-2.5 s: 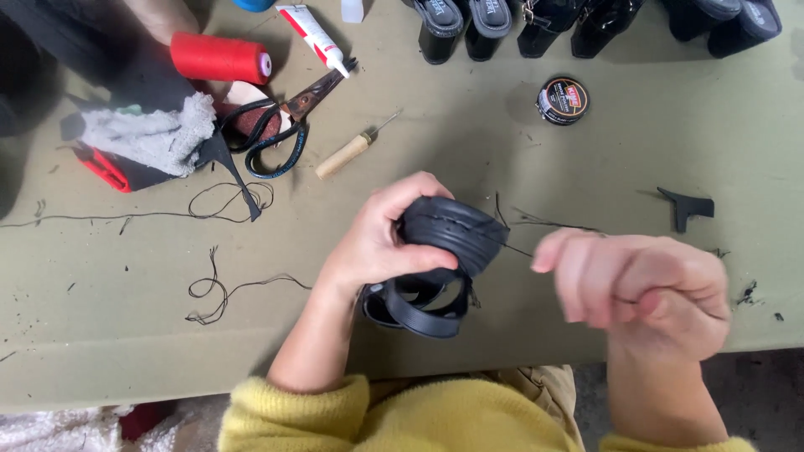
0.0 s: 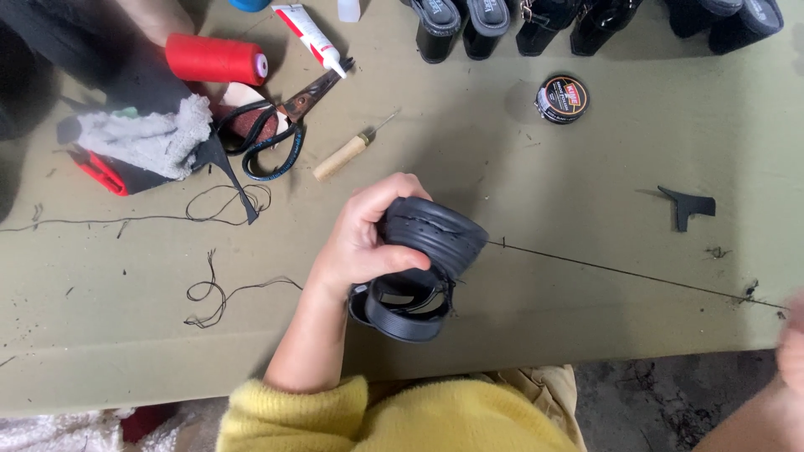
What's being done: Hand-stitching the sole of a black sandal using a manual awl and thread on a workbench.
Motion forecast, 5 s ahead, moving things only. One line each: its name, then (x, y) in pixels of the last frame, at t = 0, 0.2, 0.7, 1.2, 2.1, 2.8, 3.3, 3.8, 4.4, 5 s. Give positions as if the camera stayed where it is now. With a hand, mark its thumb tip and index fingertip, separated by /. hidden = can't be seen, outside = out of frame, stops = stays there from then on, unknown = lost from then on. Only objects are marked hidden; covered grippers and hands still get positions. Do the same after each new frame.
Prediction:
black sandal: (421, 264) (413, 259) (426, 248) (434, 234) (427, 241) (435, 232) (439, 247) (426, 291) (462, 237) (420, 223)
short black thread: (634, 274) (600, 268) hidden hidden hidden hidden hidden hidden (506, 291) hidden
long tangled black thread: (227, 295) (227, 295) (227, 295) (227, 295) (234, 285) (234, 282) (228, 292) (228, 299) (231, 298) (215, 267)
left hand: (431, 264)/(426, 215) (417, 253)/(418, 209) (423, 242)/(401, 163) (458, 297)/(424, 270) (412, 300)/(407, 308) (421, 283)/(412, 293) (428, 295)/(402, 313) (361, 369)/(337, 377) (310, 349)/(313, 352) (350, 220)/(334, 177)
right hand: (760, 301)/(756, 299) (699, 281)/(680, 287) (431, 264)/(461, 160) (434, 262)/(471, 180) (435, 271)/(460, 206) (444, 260)/(463, 201) (442, 265)/(476, 203) (439, 304)/(462, 243) (508, 240)/(532, 202) (457, 209)/(461, 182)

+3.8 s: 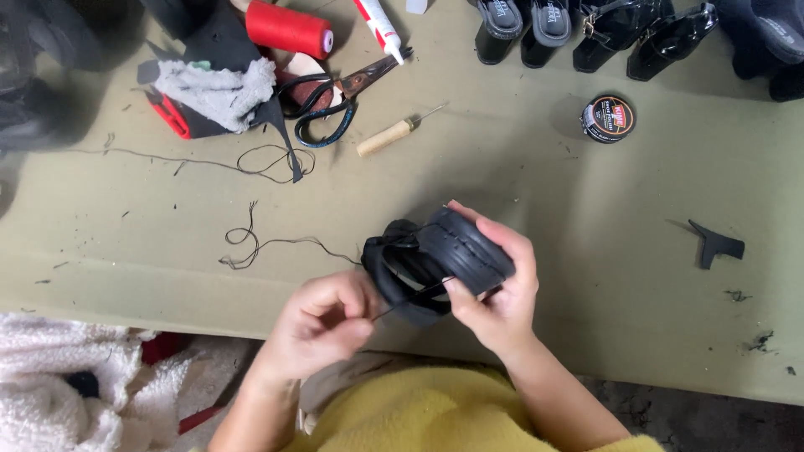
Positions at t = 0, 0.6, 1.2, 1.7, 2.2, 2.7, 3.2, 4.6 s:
black sandal: (440, 264) (479, 225) (437, 222) (430, 229) (418, 221) (432, 215) (433, 218) (448, 195)
short black thread: hidden (512, 285) hidden hidden (470, 229) (462, 234) (471, 244) (465, 225)
long tangled black thread: (261, 245) (261, 247) (246, 229) stops
left hand: (369, 321)/(348, 324) (326, 300)/(327, 304) (384, 190)/(375, 151) (425, 184)/(427, 163) (404, 184)/(396, 165) (446, 194)/(421, 196) (435, 197)/(448, 204) (430, 167)/(443, 177)
right hand: (448, 277)/(480, 226) (522, 237)/(552, 207) (481, 204)/(489, 181) (463, 234)/(463, 185) (479, 208)/(481, 213) (465, 213)/(471, 220) (482, 219)/(478, 236) (511, 191)/(509, 200)

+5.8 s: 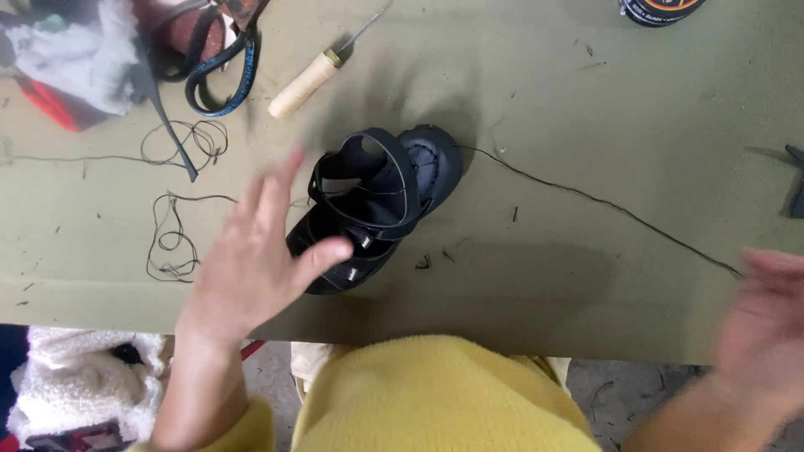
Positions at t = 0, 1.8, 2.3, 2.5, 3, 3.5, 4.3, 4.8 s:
black sandal: (374, 207) (374, 207) (374, 207) (374, 207) (392, 201) (413, 206) (400, 196) (407, 198)
wooden-handled awl: (319, 72) (319, 72) (319, 72) (319, 72) (332, 64) (432, 166) (203, 99) (182, 125)
long tangled black thread: (173, 229) (173, 229) (173, 229) (173, 229) (173, 229) (173, 229) (314, 152) (263, 163)
left hand: (355, 251)/(302, 154) (341, 374)/(333, 370) (314, 363)/(312, 358) (254, 383)/(276, 374) (318, 98)/(312, 38) (433, 169)/(392, 177) (259, 134)/(266, 100) (185, 124)/(195, 143)
right hand: (769, 275)/(755, 257) (554, 333)/(569, 324) (549, 367)/(544, 347) (570, 390)/(540, 358) (372, 271)/(373, 210) (388, 269)/(393, 261) (388, 262)/(404, 244) (390, 262)/(393, 205)

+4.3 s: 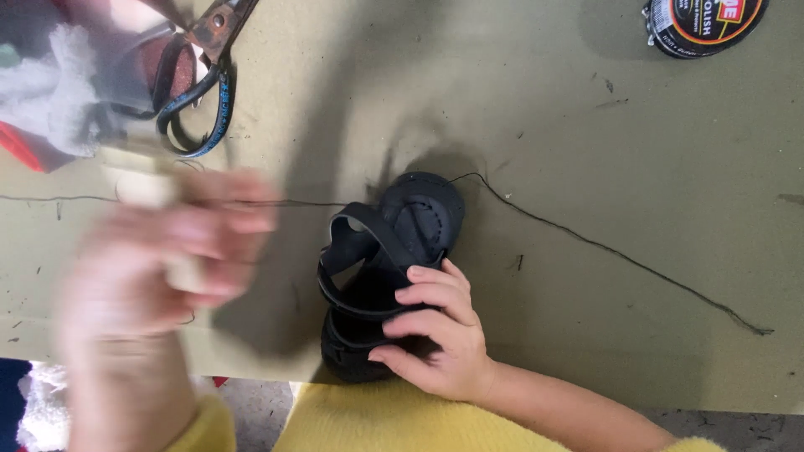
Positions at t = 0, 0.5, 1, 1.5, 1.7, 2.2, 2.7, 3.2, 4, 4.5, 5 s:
wooden-handled awl: (151, 195) (138, 201) (369, 310) (365, 307) (367, 306) (368, 306) (368, 306) (369, 305) (380, 298) (391, 292) (392, 285)
long tangled black thread: (295, 203) (239, 213) stops
left hand: (214, 250)/(221, 210) (133, 221)/(151, 231) (371, 323)/(369, 290) (367, 312)/(359, 278) (367, 312)/(360, 278) (369, 310)/(362, 277) (370, 309)/(361, 276) (370, 309)/(362, 275) (385, 299)/(373, 268) (404, 293)/(385, 260) (409, 285)/(390, 255)
right hand: (373, 353)/(390, 333) (375, 356)/(378, 290) (373, 353)/(384, 319) (381, 347)/(378, 315) (379, 348)/(381, 317) (377, 351)/(379, 317) (377, 350)/(379, 315) (377, 352)/(381, 316) (381, 348)/(382, 313) (384, 336)/(381, 302) (385, 329)/(387, 300)

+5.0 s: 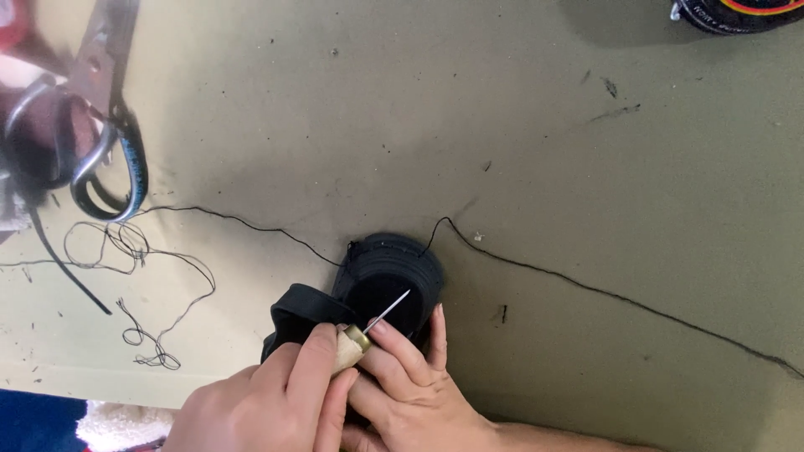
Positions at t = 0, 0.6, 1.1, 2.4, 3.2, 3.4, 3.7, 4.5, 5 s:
black sandal: (367, 301) (369, 300) (367, 299) (366, 301) (368, 297) (369, 294) (374, 293) (377, 286) (378, 287)
wooden-handled awl: (352, 343) (355, 338) (358, 336) (343, 345) (349, 338) (353, 333) (360, 329) (375, 318) (379, 319)
left hand: (350, 374)/(331, 331) (353, 363)/(331, 324) (358, 362)/(333, 322) (337, 378)/(329, 331) (339, 373)/(312, 374) (341, 370)/(316, 369) (348, 366)/(323, 360) (363, 356)/(332, 352) (371, 355)/(338, 353)
right hand: (330, 418)/(337, 376) (347, 395)/(344, 378) (352, 391)/(344, 375) (328, 434)/(334, 384) (332, 440)/(338, 381) (338, 435)/(336, 372) (336, 426)/(334, 366) (346, 415)/(340, 368) (348, 410)/(340, 371)

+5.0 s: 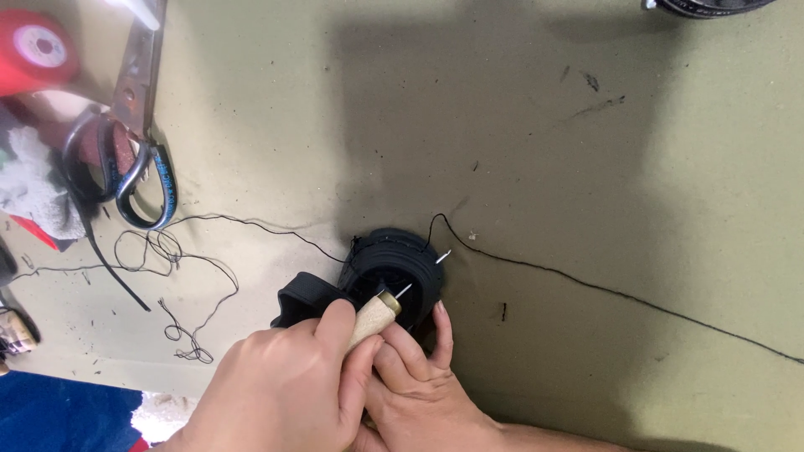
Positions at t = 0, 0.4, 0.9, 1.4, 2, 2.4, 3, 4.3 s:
black sandal: (377, 282) (369, 283) (295, 436) outside outside (209, 405) outside outside
wooden-handled awl: (377, 313) (364, 310) outside outside outside (184, 404) outside outside
left hand: (368, 347)/(337, 345) (356, 346)/(324, 349) outside/(259, 443) outside outside (176, 451)/(215, 394) outside/(230, 447) outside/(220, 434)
right hand: (346, 398)/(340, 362) (343, 425)/(334, 379) outside outside outside outside outside outside

